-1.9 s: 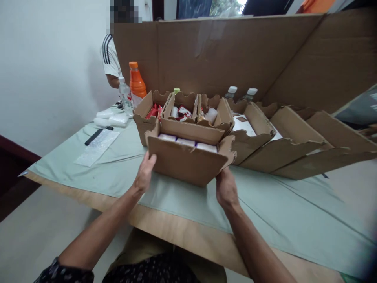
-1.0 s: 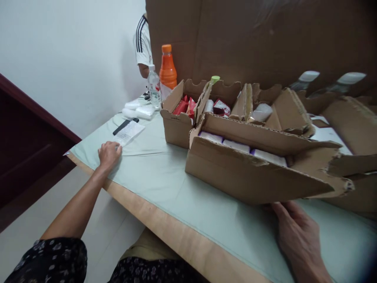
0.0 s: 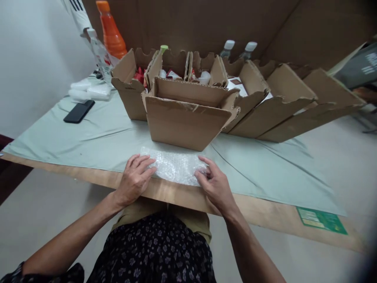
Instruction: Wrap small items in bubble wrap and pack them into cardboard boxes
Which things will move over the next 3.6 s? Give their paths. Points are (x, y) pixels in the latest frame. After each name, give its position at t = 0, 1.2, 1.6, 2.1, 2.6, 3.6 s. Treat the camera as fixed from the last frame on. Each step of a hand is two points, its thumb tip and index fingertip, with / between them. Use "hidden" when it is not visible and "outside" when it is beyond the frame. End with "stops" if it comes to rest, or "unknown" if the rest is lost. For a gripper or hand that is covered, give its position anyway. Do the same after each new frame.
left hand: (150, 172)/(158, 172) (156, 166)/(160, 159) (154, 164)/(156, 152) (154, 160)/(160, 157) (158, 165)/(164, 155) (149, 163)/(146, 159)
right hand: (196, 171)/(197, 158) (204, 165)/(201, 157) (202, 165)/(201, 167) (204, 173)/(200, 172) (192, 170)/(191, 156) (200, 168)/(201, 162)

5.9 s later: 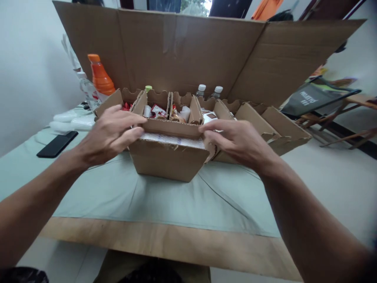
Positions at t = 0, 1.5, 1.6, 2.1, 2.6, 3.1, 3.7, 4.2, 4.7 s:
open cardboard box: (170, 149) (171, 97) (201, 120) (20, 184) (53, 145) (85, 121) stops
bubble wrap sheet: (172, 141) hidden hidden (36, 163) (49, 140) (94, 109) stops
left hand: (141, 131)/(142, 132) (125, 135)/(89, 78) (141, 158)/(117, 105) (38, 217)/outside (73, 186)/(31, 168) (107, 157)/(105, 147) (109, 155)/(105, 145) (110, 170)/(112, 159) (108, 202)/(109, 185)

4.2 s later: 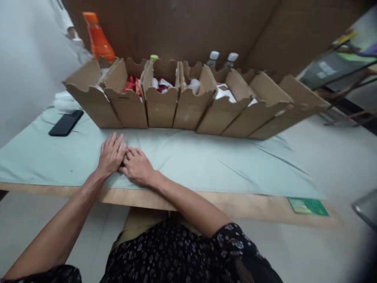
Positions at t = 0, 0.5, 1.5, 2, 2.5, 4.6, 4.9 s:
left hand: (125, 145)/(124, 136) (127, 172)/(125, 159) (127, 172)/(126, 161) (207, 164)/(212, 155) (208, 169)/(220, 157) (205, 167)/(214, 158) (209, 165)/(215, 155)
right hand: (118, 168)/(120, 157) (211, 173)/(212, 162) (221, 185)/(221, 172) (225, 204)/(220, 189) (345, 91)/(328, 90) (273, 86)/(273, 87) outside/(376, 79)

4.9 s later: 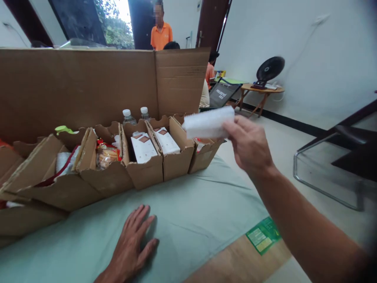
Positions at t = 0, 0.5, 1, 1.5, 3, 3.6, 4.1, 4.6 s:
bubble wrap sheet: (207, 123) outside outside (105, 267) (122, 257) stops
left hand: (151, 235)/(154, 216) outside/(146, 264) outside/(97, 267) outside/(74, 242) outside/(119, 267) outside/(120, 267) outside/(120, 267) outside/(86, 256)
right hand: (221, 119)/(217, 127) (140, 265)/(128, 238) (124, 267)/(124, 259) (133, 248)/(133, 251) unknown

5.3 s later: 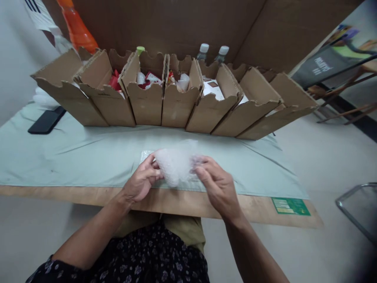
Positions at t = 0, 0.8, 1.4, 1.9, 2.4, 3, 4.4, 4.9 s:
bubble wrap sheet: (177, 164) (177, 156) (181, 155) stops
bubble wrap sheet: hidden hidden hidden hidden (194, 98) (157, 177) (176, 168) (174, 161)
left hand: (162, 169)/(166, 153) (143, 158)/(139, 147) (154, 160)/(161, 155) (148, 165)/(159, 157) (154, 165)/(168, 153) (149, 177)/(153, 179) (155, 178)/(173, 172) (159, 177)/(170, 171)
right hand: (195, 167)/(190, 175) (224, 151)/(219, 163) (218, 65)/(212, 66) (207, 69)/(207, 69) (220, 113)/(220, 108) (166, 186)/(171, 158) (188, 172)/(184, 168) (182, 68)/(187, 71)

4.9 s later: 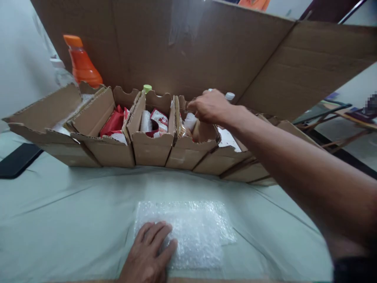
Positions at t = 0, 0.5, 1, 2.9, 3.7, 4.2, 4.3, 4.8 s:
bubble wrap sheet: (190, 122) (233, 120) outside (167, 251) (167, 251) (167, 251) (167, 251) hidden
bubble wrap sheet: (145, 121) (145, 121) (145, 121) (141, 123) outside outside outside (188, 244)
left hand: (159, 252)/(175, 242) (160, 270)/(179, 259) outside/(171, 272) (168, 251)/(175, 228) outside/(176, 252) outside outside (151, 253)/(162, 240)
right hand: (191, 112)/(195, 115) (246, 124)/(247, 121) outside/(192, 278) (142, 113)/(143, 107) outside/(229, 234) outside (280, 275)/(276, 266) (224, 198)/(220, 184)

